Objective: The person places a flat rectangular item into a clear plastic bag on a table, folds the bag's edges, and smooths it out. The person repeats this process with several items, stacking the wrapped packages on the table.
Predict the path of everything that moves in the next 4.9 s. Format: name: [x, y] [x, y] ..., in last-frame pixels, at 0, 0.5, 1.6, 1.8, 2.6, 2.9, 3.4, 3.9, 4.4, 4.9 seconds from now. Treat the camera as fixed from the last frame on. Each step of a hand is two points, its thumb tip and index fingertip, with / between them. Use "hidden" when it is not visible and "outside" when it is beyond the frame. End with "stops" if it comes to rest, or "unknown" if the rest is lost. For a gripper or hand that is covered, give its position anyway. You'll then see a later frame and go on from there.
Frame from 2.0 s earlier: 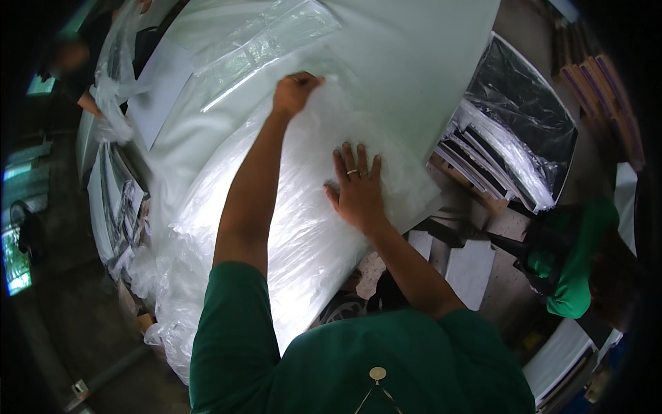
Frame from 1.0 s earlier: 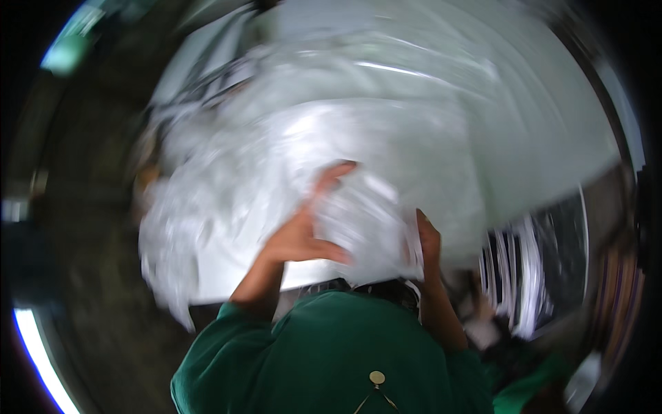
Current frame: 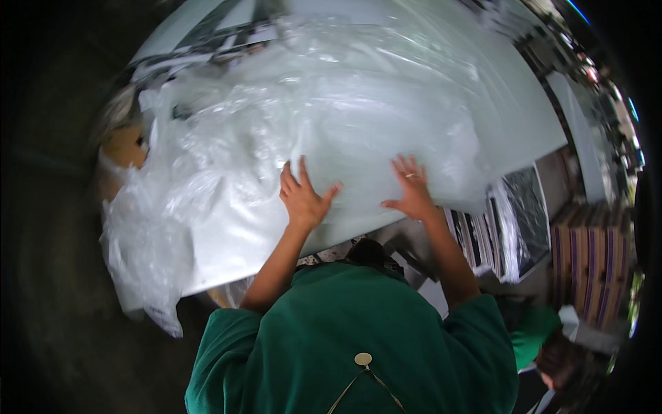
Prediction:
flat stack of clear plastic bags: [388, 145] [383, 141] [392, 152] [396, 148] [398, 151] [393, 154] [404, 148] [404, 157] [401, 145] [407, 156]
left hand: [333, 189]/[301, 162] [323, 209]/[336, 184] [320, 142]/[297, 129] [355, 185]/[329, 136] [333, 159]/[329, 168] [322, 153]/[317, 157] [396, 166]/[396, 146] [355, 174]/[349, 150] [340, 180]/[349, 165] [317, 151]/[324, 151]
right hand: [384, 198]/[395, 159] [440, 203]/[442, 179] [473, 161]/[466, 165] [484, 165]/[475, 166] [485, 160]/[476, 157] [473, 151]/[473, 152] [396, 178]/[399, 151] [468, 155]/[478, 142] [460, 181]/[450, 158] [480, 142]/[475, 143]

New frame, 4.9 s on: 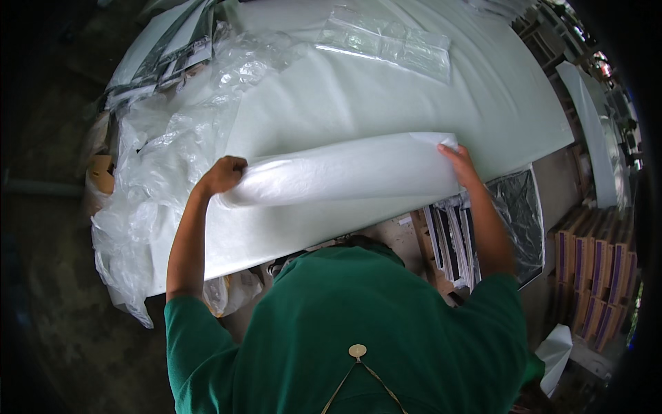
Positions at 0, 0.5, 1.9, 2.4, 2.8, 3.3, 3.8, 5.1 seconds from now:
flat stack of clear plastic bags: [341, 171] [359, 183] [349, 179] [344, 184] [344, 184] [342, 174] [314, 153] [340, 151]
left hand: [237, 175]/[246, 174] [284, 171]/[275, 162] [287, 159]/[281, 149] [330, 187]/[326, 163] [252, 176]/[239, 160] [284, 205]/[297, 176] [213, 152]/[217, 138] [356, 169]/[351, 140]
right hand: [440, 149]/[437, 149] [455, 185]/[458, 181] [399, 158]/[406, 145] [355, 185]/[362, 161] [443, 180]/[456, 164] [379, 205]/[375, 188] [434, 163]/[433, 153] [443, 166]/[451, 156]

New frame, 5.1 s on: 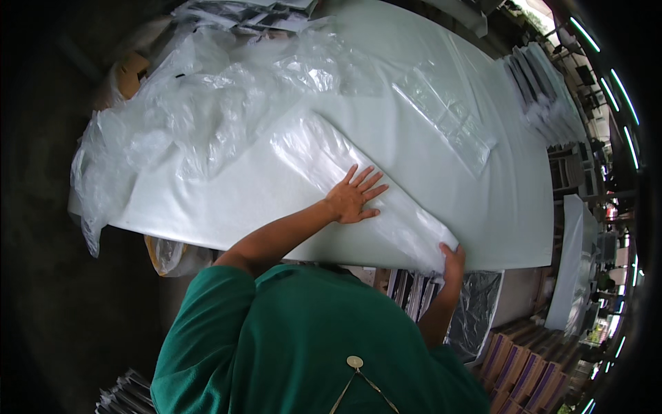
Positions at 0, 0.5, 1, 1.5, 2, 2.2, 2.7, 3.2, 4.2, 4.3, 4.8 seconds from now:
flat stack of clear plastic bags: [362, 186] [318, 149] [327, 147] [327, 147] [327, 147] [327, 147] [327, 147] [327, 147] [327, 147] [327, 147] hidden
bunch of crumpled clear plastic wrap: [181, 119] [181, 119] [181, 119] [196, 177] [173, 179] [167, 172] [192, 173] [166, 187] [181, 237] [172, 256] [135, 324]
left hand: [374, 211]/[383, 184] [353, 174]/[344, 151] [207, 99]/[166, 86] [187, 189]/[197, 173] [157, 150]/[149, 140] [170, 162]/[176, 159] [105, 162]/[91, 144] [138, 213]/[130, 207] [178, 265]/[177, 224] [181, 278]/[175, 250] [161, 328]/[155, 331]
right hand: [442, 243]/[450, 237] [349, 154]/[358, 133] [339, 180]/[353, 158] [208, 175]/[207, 140] [220, 65]/[235, 46] [225, 81]/[243, 68] [264, 149]/[277, 120] [224, 173]/[232, 148] [191, 250]/[185, 231] [169, 274]/[161, 261] [174, 243]/[178, 235]

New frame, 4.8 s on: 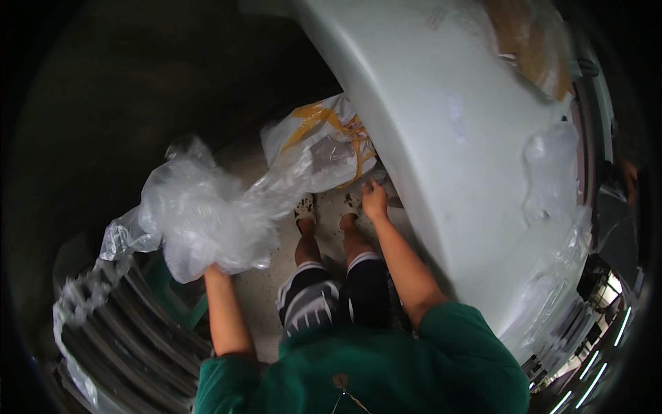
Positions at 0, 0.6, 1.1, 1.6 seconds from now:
bunch of crumpled clear plastic wrap: [202, 217] [265, 196] [304, 184] [307, 157]
white sack with yellow tape: [321, 145] [280, 171] [304, 156] [304, 136]
small wad of clear plastic: hidden [350, 153] [386, 173] [283, 173]
left hand: [245, 255]/[217, 235] [282, 151]/[266, 137] [295, 167]/[285, 155] [294, 217]/[296, 208]
right hand: [361, 186]/[367, 179] [323, 210]/[325, 198] [372, 178]/[375, 169] [338, 177]/[343, 172]

